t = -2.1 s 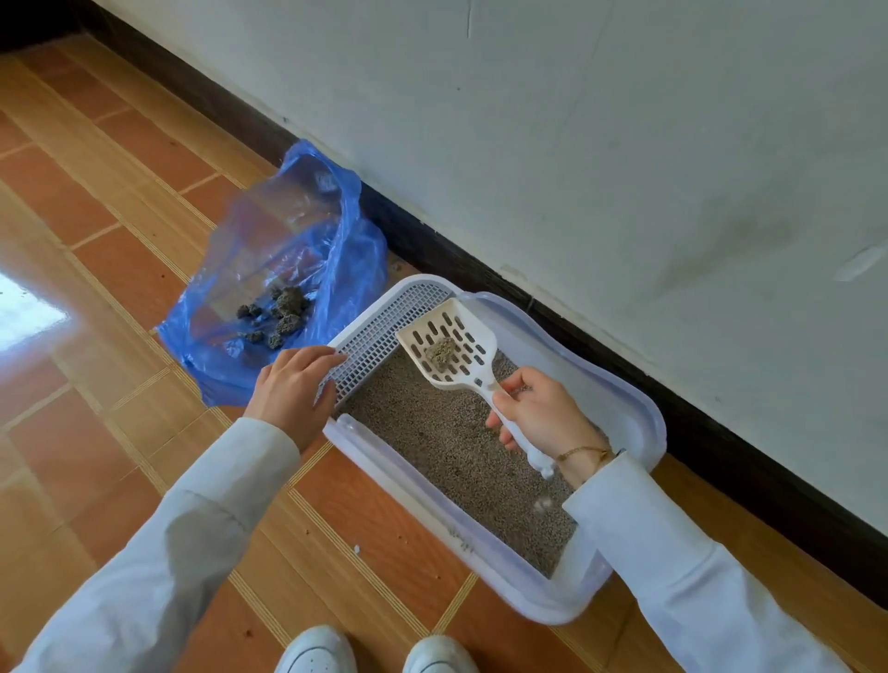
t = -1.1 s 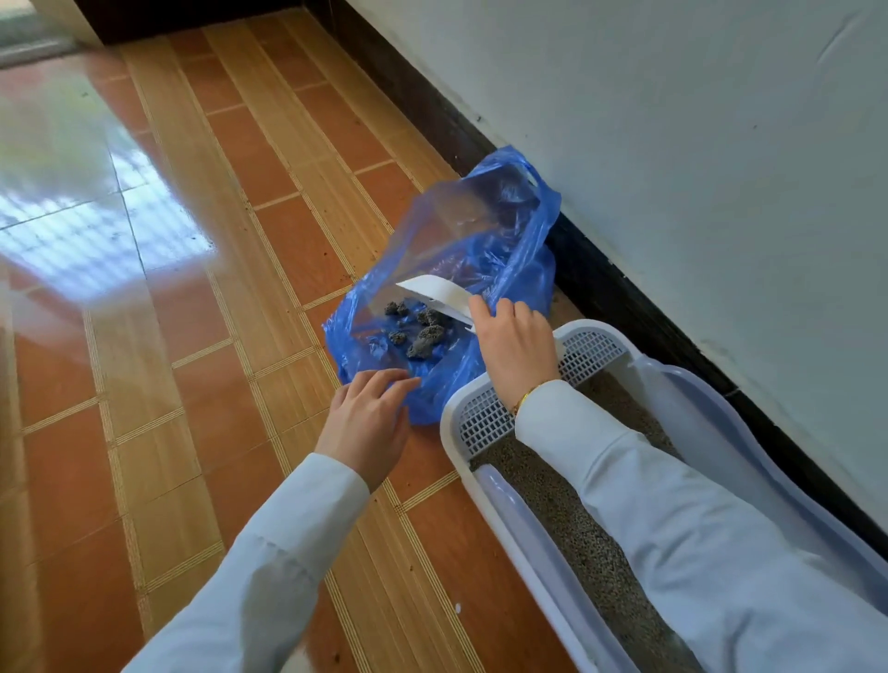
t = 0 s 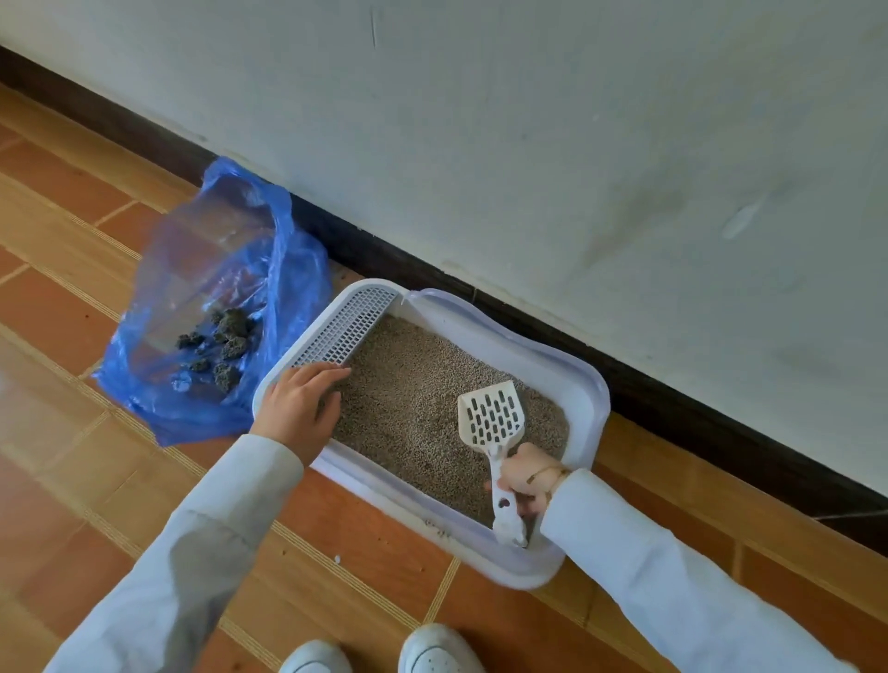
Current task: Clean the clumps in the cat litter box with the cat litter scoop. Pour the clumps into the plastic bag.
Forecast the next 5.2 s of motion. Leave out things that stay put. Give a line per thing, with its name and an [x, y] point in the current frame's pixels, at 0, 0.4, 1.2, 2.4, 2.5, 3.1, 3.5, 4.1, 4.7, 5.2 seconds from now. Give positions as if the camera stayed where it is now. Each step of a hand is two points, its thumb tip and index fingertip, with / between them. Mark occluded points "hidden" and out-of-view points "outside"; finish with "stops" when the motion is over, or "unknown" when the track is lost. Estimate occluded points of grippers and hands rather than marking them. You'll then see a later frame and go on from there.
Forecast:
white slotted litter scoop: [494, 433] [475, 425] stops
blue plastic bag: [215, 308] [215, 308] [215, 308] outside outside outside outside outside outside outside
left hand: [331, 395]/[347, 374] [317, 392]/[331, 369] [158, 399]/[104, 404] unknown
right hand: [499, 471]/[492, 471] [448, 404]/[450, 394] [246, 199]/[254, 167] unknown

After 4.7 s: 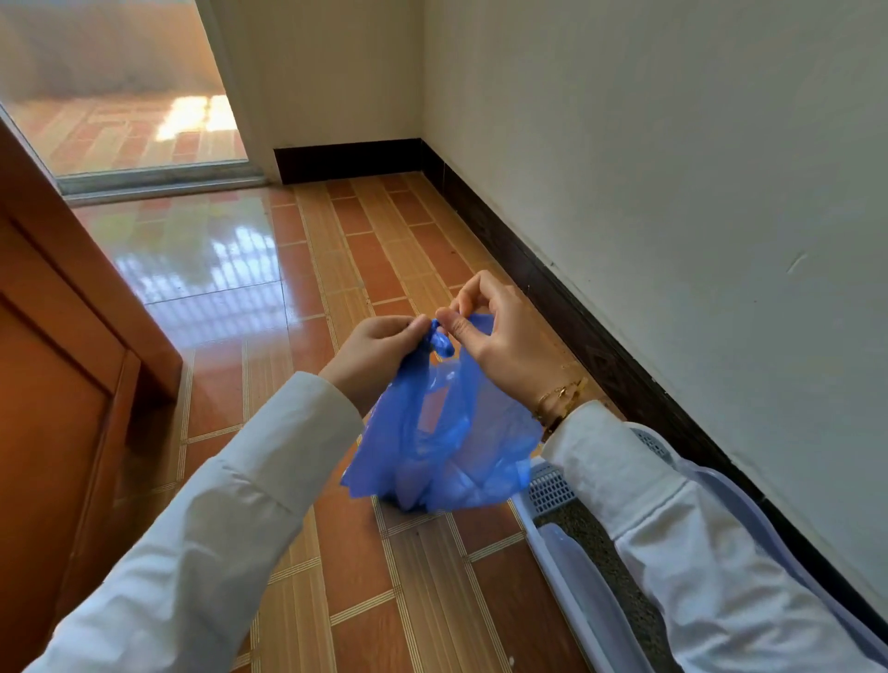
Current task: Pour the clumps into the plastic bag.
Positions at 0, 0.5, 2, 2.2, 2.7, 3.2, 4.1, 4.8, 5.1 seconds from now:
blue plastic bag: [444, 430] [427, 410] [429, 458] [430, 451] [433, 446] [434, 471] [434, 460] [439, 439] [439, 379]
left hand: [427, 320]/[441, 353] [402, 301]/[420, 307] [287, 453]/[295, 455] [287, 422]/[299, 424] [429, 362]/[432, 363] [443, 378]/[423, 379] [435, 393]/[418, 401] [436, 383]/[426, 379] [434, 337]/[422, 331]
right hand: [438, 312]/[462, 318] [460, 300]/[456, 340] [560, 432]/[555, 447] [561, 407]/[551, 427] [450, 346]/[465, 368] [431, 406]/[422, 371] [455, 406]/[451, 383] [472, 376]/[467, 367] [475, 332]/[472, 324]

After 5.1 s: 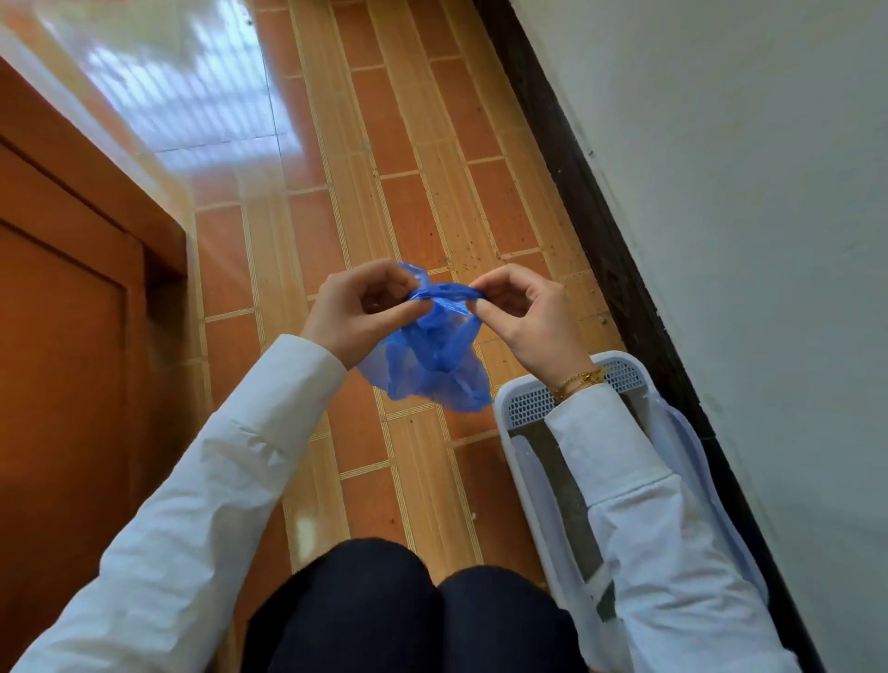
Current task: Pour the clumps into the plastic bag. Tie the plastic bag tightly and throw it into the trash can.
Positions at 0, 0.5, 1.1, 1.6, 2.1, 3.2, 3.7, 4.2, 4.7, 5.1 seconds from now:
blue plastic bag: [430, 347] [430, 308] hidden hidden outside outside outside outside outside outside

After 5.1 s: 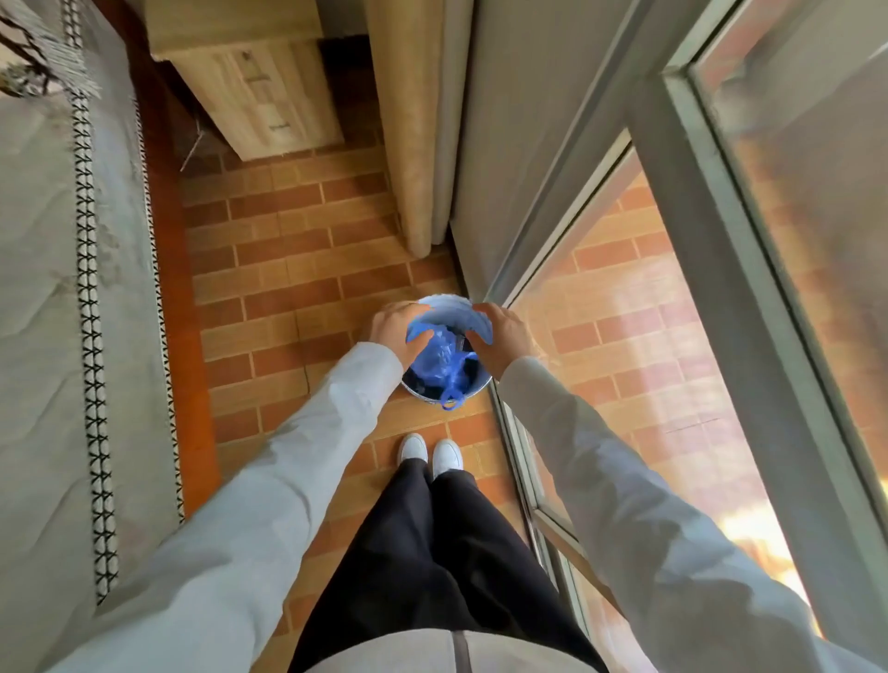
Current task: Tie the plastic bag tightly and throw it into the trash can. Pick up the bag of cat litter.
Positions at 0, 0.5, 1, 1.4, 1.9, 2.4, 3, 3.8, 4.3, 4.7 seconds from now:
left hand: [428, 333]/[427, 310] [376, 318]/[375, 286] [379, 327]/[384, 287] [398, 367]/[420, 326] outside outside outside unknown
right hand: [471, 334]/[473, 313] [474, 315]/[481, 283] [514, 362]/[532, 319] [511, 468]/[554, 435] outside outside unknown

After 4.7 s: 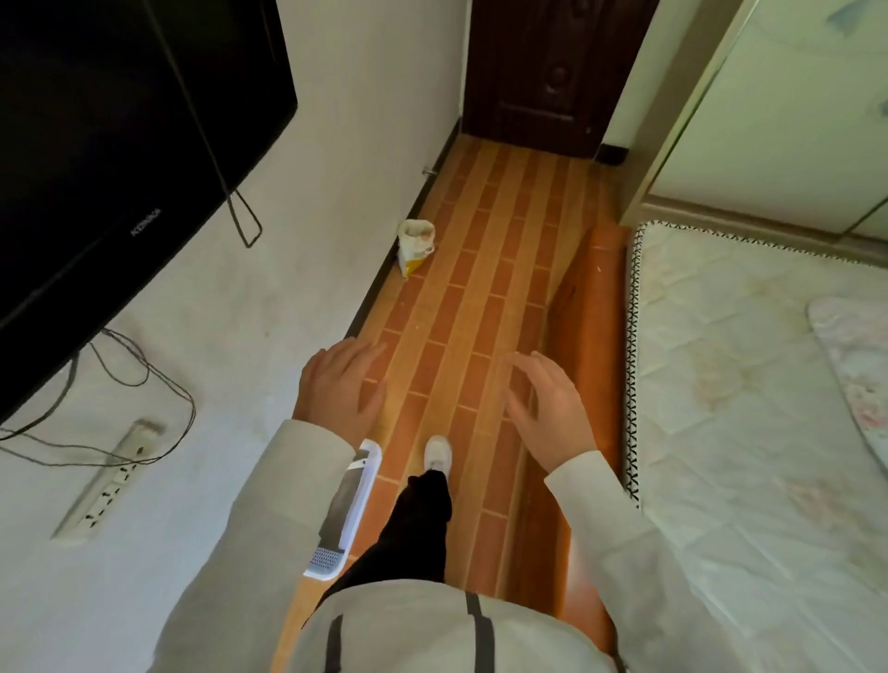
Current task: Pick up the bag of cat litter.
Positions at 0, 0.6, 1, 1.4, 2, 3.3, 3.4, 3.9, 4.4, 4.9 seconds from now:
cream and yellow cat litter bag: [415, 246] [415, 246] [415, 246] [415, 246] [415, 246] [415, 246] [415, 246] [413, 243] [411, 243] [422, 211]
printed paper cup: hidden hidden hidden [413, 230] [413, 230] [413, 230] [413, 230] [413, 230] [412, 231] [421, 196]
left hand: [379, 381]/[378, 351] [448, 162]/[446, 147] [472, 103]/[465, 100] [477, 62]/[463, 75] [427, 71]/[416, 68] [413, 168]/[406, 174] [411, 186]/[407, 193] [409, 232]/[412, 237] [407, 239]/[411, 241] [416, 203]/[423, 206]
right hand: [507, 389]/[508, 358] [538, 163]/[542, 149] [546, 107]/[545, 96] [525, 64]/[519, 57] [467, 58]/[459, 56] [425, 149]/[420, 151] [421, 168]/[417, 169] [412, 222]/[416, 220] [412, 218]/[417, 215] [421, 183]/[425, 182]

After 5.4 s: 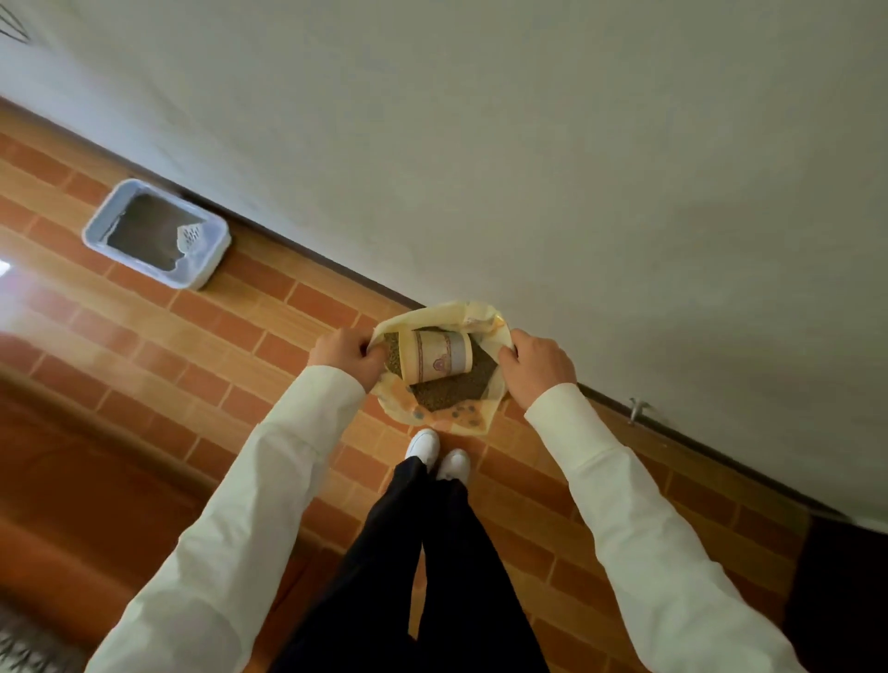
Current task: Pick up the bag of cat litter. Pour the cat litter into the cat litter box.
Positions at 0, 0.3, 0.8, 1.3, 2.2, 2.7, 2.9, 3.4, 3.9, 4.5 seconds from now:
cream and yellow cat litter bag: [438, 368] [347, 361] [50, 324] outside outside outside outside outside [28, 163] [30, 170]
printed paper cup: [434, 355] [323, 354] outside outside outside outside outside outside [3, 157] [14, 168]
left hand: [373, 346]/[371, 367] [244, 351]/[243, 384] outside outside outside outside outside outside outside outside
right hand: [508, 343]/[515, 358] [410, 307]/[422, 326] [45, 243]/[68, 265] outside outside outside outside outside [29, 133]/[28, 136] [4, 173]/[24, 153]

